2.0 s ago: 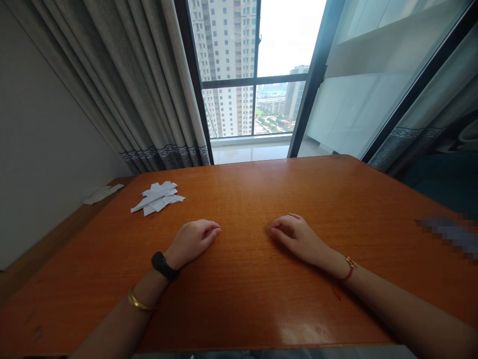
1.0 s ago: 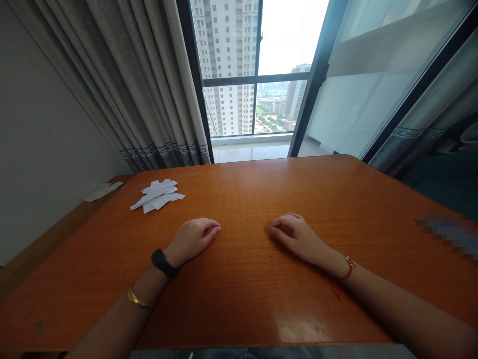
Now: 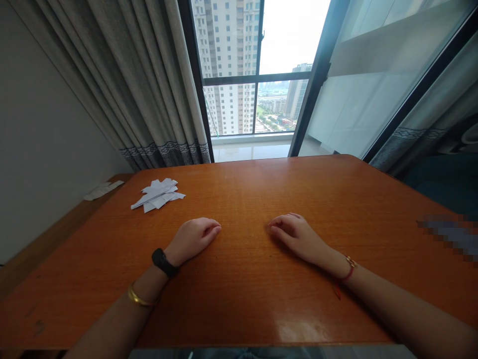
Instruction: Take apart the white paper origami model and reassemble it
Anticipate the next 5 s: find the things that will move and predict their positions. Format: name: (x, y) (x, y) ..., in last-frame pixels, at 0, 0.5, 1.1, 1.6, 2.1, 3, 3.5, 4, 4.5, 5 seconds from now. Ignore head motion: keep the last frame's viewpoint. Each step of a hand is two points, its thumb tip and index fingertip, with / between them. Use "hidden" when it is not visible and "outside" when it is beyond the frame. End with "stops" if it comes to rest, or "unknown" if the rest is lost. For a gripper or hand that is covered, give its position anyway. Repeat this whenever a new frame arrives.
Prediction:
long folded white paper strip: (152, 197) (152, 197) (152, 197) (152, 197) (152, 197) (152, 197) (190, 203) (225, 209) (255, 214) (248, 213)
small winged white paper piece: hidden hidden hidden hidden hidden hidden hidden (155, 189) (155, 189) (191, 198)
left hand: (219, 228)/(222, 230) (219, 228)/(222, 229) (220, 228)/(222, 229) (219, 229)/(222, 229) (220, 229)/(222, 230) (221, 230)/(222, 230) (176, 181)/(161, 174) (202, 197)/(198, 189) (249, 192)/(246, 184) unknown

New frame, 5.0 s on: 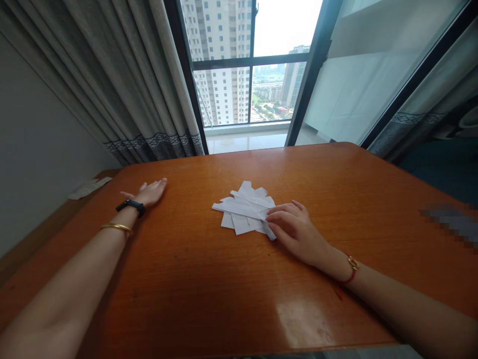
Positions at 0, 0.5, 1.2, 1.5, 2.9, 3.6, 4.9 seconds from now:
long folded white paper strip: (242, 209) (242, 209) (240, 222) (250, 246) (245, 250) (249, 249) (247, 256)
long folded white paper strip: hidden hidden hidden hidden hidden (256, 186) (239, 241)
small winged white paper piece: (180, 196) (228, 205) (215, 205) stops
right hand: (273, 225)/(267, 224) (258, 219)/(253, 210) (261, 206)/(257, 208) (263, 198)/(266, 198) (260, 249)/(257, 238) (269, 195)/(262, 192) (260, 231)/(265, 230)

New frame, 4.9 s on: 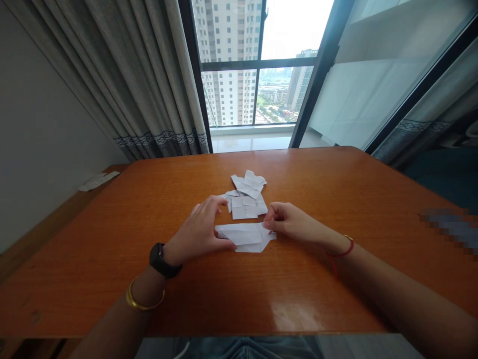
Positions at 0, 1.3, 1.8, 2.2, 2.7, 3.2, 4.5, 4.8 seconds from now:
long folded white paper strip: (250, 246) (245, 228) (246, 224) (249, 217) (295, 172) hidden (290, 167) (290, 167)
square folded white paper: (244, 208) (244, 208) (244, 208) (244, 208) (244, 208) (244, 208) (245, 232) (243, 232)
square folded white paper: hidden hidden hidden hidden (262, 205) (262, 205) (263, 225) (268, 226)
left hand: (236, 247)/(231, 206) (236, 232)/(240, 226) (234, 227)/(236, 227) (235, 220)/(231, 222) (238, 216)/(236, 215) (238, 218)/(237, 219) (241, 246)/(243, 217) (238, 246)/(241, 219)
right hand: (263, 225)/(268, 225) (260, 228)/(261, 229) (262, 222)/(261, 224) (260, 216)/(263, 211) (294, 173)/(297, 175) unknown

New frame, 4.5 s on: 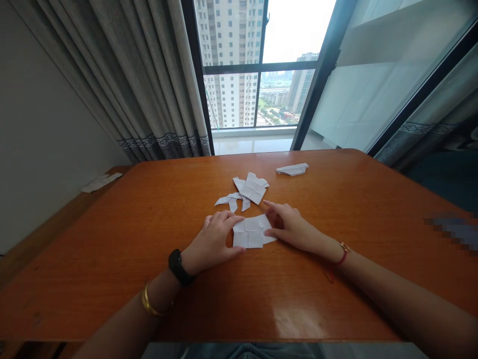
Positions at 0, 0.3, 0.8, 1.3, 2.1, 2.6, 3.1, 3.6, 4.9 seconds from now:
square folded white paper: (248, 235) (245, 235) (251, 240) (250, 240) (248, 246) (249, 241) (250, 249) (249, 225) (248, 219)
square folded white paper: (266, 228) (271, 229) (273, 214) (249, 239) hidden hidden hidden hidden hidden
square folded white paper: (254, 190) (254, 190) (254, 190) (254, 190) (253, 231) hidden hidden hidden hidden
left hand: (243, 249)/(246, 220) (240, 249)/(244, 221) (245, 248)/(245, 228) (252, 259)/(250, 221) (246, 263)/(244, 214) (248, 262)/(249, 232) (245, 249)/(238, 241) (244, 223)/(239, 225) (241, 219)/(240, 224)
right hand: (266, 232)/(261, 205) (281, 212)/(280, 213) (277, 211)/(278, 206) (255, 225)/(254, 221) (256, 222)/(260, 225) (250, 245)/(250, 225) (250, 259)/(250, 230) (252, 222)/(253, 225) (257, 216)/(258, 219)

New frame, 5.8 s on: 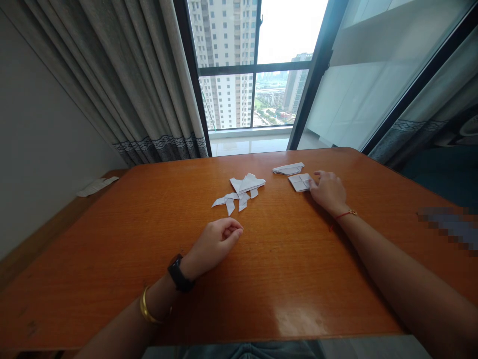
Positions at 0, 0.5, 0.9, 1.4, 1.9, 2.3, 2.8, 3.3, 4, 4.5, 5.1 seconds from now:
heart-shaped folded white paper: (252, 182) (252, 182) (249, 183) (241, 206) (255, 229) (255, 230) (242, 239) (252, 232) (252, 224) (243, 218) (245, 221)
heart-shaped folded white paper: (236, 184) (236, 184) (236, 184) (236, 184) (238, 188) (240, 180) (247, 226) hidden hidden hidden hidden
left hand: (243, 230)/(243, 234) (242, 231)/(244, 234) (241, 231)/(242, 235) (232, 220)/(228, 219) (244, 243)/(249, 245) (245, 245)/(250, 243) (226, 234)/(232, 229) (242, 242)/(243, 232) (247, 233)/(238, 245) (251, 237)/(248, 228) (245, 234)/(246, 219)
right hand: (309, 180)/(314, 174) (297, 183)/(302, 180) (257, 189)/(249, 179) (252, 213)/(249, 211) (250, 190)/(241, 189) (248, 184)/(241, 183) (254, 237)/(243, 229) (259, 228)/(255, 215) (256, 221)/(257, 204) (250, 228)/(250, 233) (253, 229)/(248, 229)

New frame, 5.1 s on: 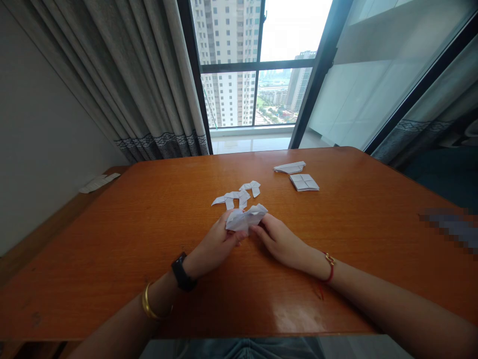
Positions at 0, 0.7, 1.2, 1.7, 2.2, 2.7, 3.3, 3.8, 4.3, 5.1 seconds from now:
square folded white paper: (304, 182) (304, 182) (304, 182) (304, 182) (304, 182) (294, 166) stops
heart-shaped folded white paper: (246, 218) (254, 211) (260, 222) (293, 204) (315, 193) (303, 179) (312, 190) (304, 189) stops
left hand: (246, 232)/(247, 217) (252, 237)/(250, 233) (249, 241)/(244, 244) (246, 231)/(245, 222) (247, 232)/(246, 224) (246, 231)/(245, 225) (248, 234)/(247, 227) stops
right hand: (253, 227)/(248, 227) (256, 215)/(257, 223) (262, 217)/(268, 217) unknown

